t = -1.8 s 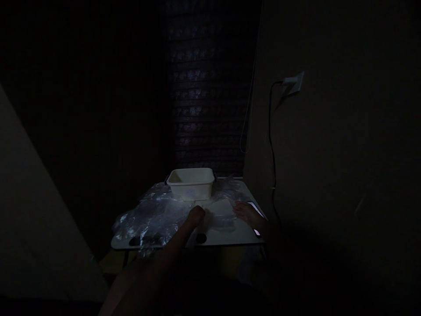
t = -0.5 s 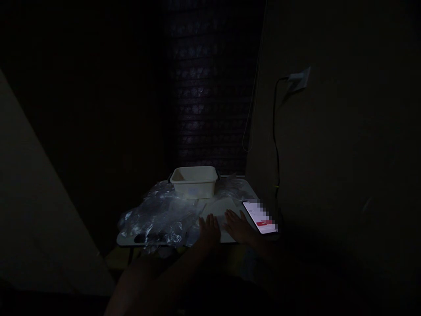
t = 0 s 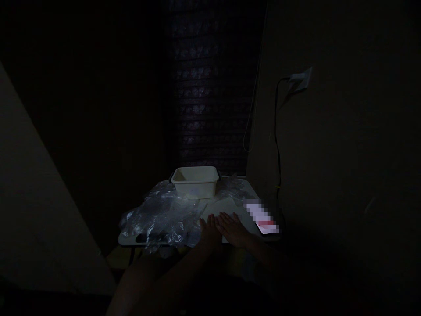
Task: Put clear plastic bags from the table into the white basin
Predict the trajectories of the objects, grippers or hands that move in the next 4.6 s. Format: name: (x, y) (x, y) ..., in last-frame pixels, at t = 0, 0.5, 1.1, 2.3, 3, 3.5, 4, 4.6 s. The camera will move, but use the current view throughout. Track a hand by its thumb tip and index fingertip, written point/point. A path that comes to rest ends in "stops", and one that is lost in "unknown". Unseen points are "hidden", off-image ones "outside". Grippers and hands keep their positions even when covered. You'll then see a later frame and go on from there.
clear plastic bag: (222, 226) (225, 223) (228, 222) (227, 221) (228, 222) (229, 223) (228, 223) (222, 205)
left hand: (224, 245)/(220, 219) (222, 237)/(217, 219) (222, 237)/(217, 218) (221, 234)/(217, 218) (222, 233)/(219, 223) (223, 235)/(223, 230) unknown
right hand: (220, 229)/(216, 219) (228, 226)/(227, 215) (235, 223)/(236, 214) (233, 224)/(233, 214) (238, 215)/(237, 208) (238, 215)/(236, 209) (238, 215)/(235, 210) (229, 200)/(227, 200)

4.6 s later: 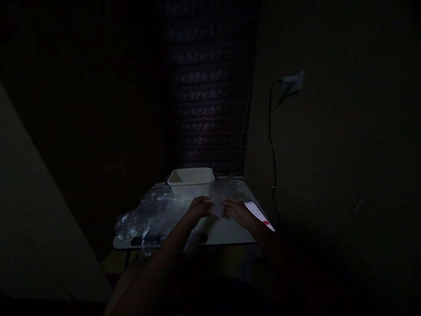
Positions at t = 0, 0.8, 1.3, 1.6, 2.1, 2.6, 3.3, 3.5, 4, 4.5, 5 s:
clear plastic bag: (218, 206) (213, 196) (212, 198) (212, 198) (209, 201) (219, 212) (224, 231) (222, 230) (224, 234) stops
left hand: (213, 203)/(213, 202) (211, 199)/(211, 201) (208, 200)/(208, 201) (207, 199)/(208, 196) (198, 193)/(207, 196) (204, 210)/(203, 205) (229, 250)/(220, 219) (226, 245)/(218, 219) (225, 238)/(224, 221) (226, 241)/(223, 221) (227, 246)/(222, 221)
right hand: (224, 201)/(223, 201) (218, 198)/(218, 199) (219, 197)/(218, 197) (219, 196)/(219, 195) (222, 198)/(217, 195) (227, 209)/(223, 200) (222, 239)/(219, 220) (220, 245)/(219, 219) (226, 252)/(221, 219) stops

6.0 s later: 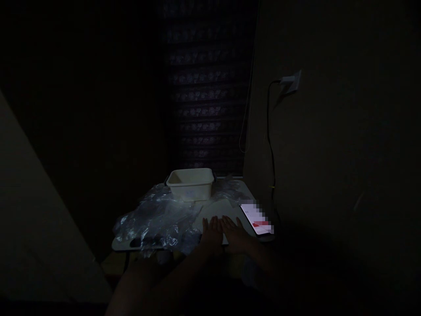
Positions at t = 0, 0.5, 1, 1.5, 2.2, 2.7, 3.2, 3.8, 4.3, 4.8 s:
clear plastic bag: (224, 236) (229, 233) (224, 221) (219, 213) (210, 212) (206, 191) (192, 175) (179, 187) (181, 181) (181, 181)
left hand: (226, 241)/(221, 221) (224, 238)/(224, 228) (220, 223)/(219, 227) (212, 214)/(210, 217) (203, 206)/(204, 207) (176, 191)/(176, 180) (170, 198)/(176, 193) (171, 203)/(175, 198) (172, 195)/(177, 190) (175, 192)/(176, 182)
right hand: (223, 251)/(220, 222) (236, 253)/(225, 219) (234, 231)/(226, 214) (218, 205)/(218, 208) (212, 208)/(210, 208) (213, 191)/(212, 193) (198, 174)/(197, 176) (182, 187)/(181, 187) (188, 174)/(187, 177) unknown

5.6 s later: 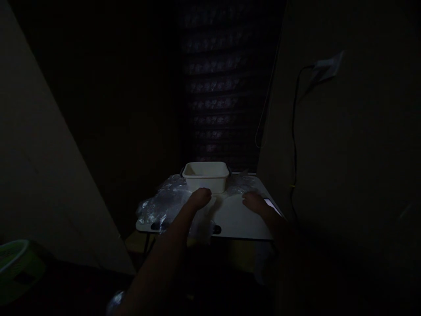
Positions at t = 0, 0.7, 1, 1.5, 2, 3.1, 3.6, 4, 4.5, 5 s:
clear plastic bag: (203, 221) (203, 221) (202, 221) (221, 209) (227, 203) (224, 197) (222, 195) (225, 193) (226, 193) (225, 189)
left hand: (208, 196)/(209, 197) (210, 198)/(210, 203) (208, 199)/(207, 204) (217, 204)/(222, 202) (223, 202)/(226, 194) (221, 193)/(220, 196) (214, 190)/(214, 190) (213, 189)/(212, 183) (212, 195)/(215, 185) (210, 188)/(213, 185)
right hand: (243, 202)/(241, 200) (210, 226)/(214, 224) (212, 223)/(212, 225) (229, 199)/(226, 199) (228, 191)/(225, 192) (228, 195)/(225, 197) (232, 193)/(229, 194) (238, 187)/(234, 185) (239, 186)/(237, 175) (241, 187)/(239, 176)

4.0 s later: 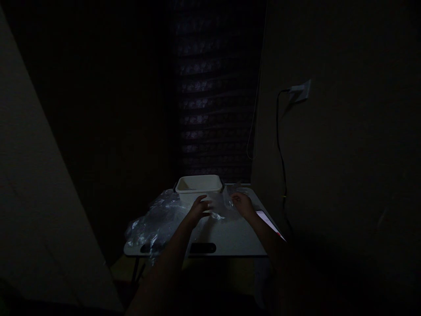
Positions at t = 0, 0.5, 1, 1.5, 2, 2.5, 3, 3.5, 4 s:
clear plastic bag: (221, 206) (222, 207) (221, 203) (221, 200) (217, 209) (219, 210) (221, 216) (221, 218) (221, 220)
left hand: (208, 204)/(207, 197) (208, 210)/(211, 199) (206, 203)/(208, 199) (207, 198)/(207, 200) (203, 195)/(201, 196) (207, 196)/(207, 198) (208, 199)/(207, 200) stops
right hand: (234, 200)/(230, 199) (234, 200)/(231, 188) (236, 201)/(234, 189) (236, 203)/(231, 193) (232, 214)/(226, 198) (229, 199)/(226, 201) (230, 200)/(229, 202) (236, 204)/(233, 205) (229, 204)/(230, 204)

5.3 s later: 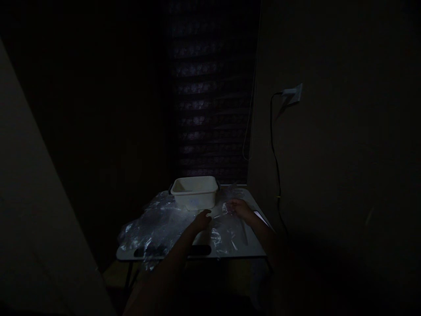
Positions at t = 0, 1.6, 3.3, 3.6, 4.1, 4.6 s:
left hand: (212, 219)/(212, 213) (229, 247)/(230, 241) (224, 232)/(222, 232) (219, 226)/(217, 223) (222, 222)/(219, 221) (214, 221)/(214, 219)
right hand: (229, 206)/(227, 205) (237, 225)/(237, 224) (244, 222)/(244, 221) (239, 223)/(238, 224) (237, 215)/(236, 219) (240, 211)/(241, 215)

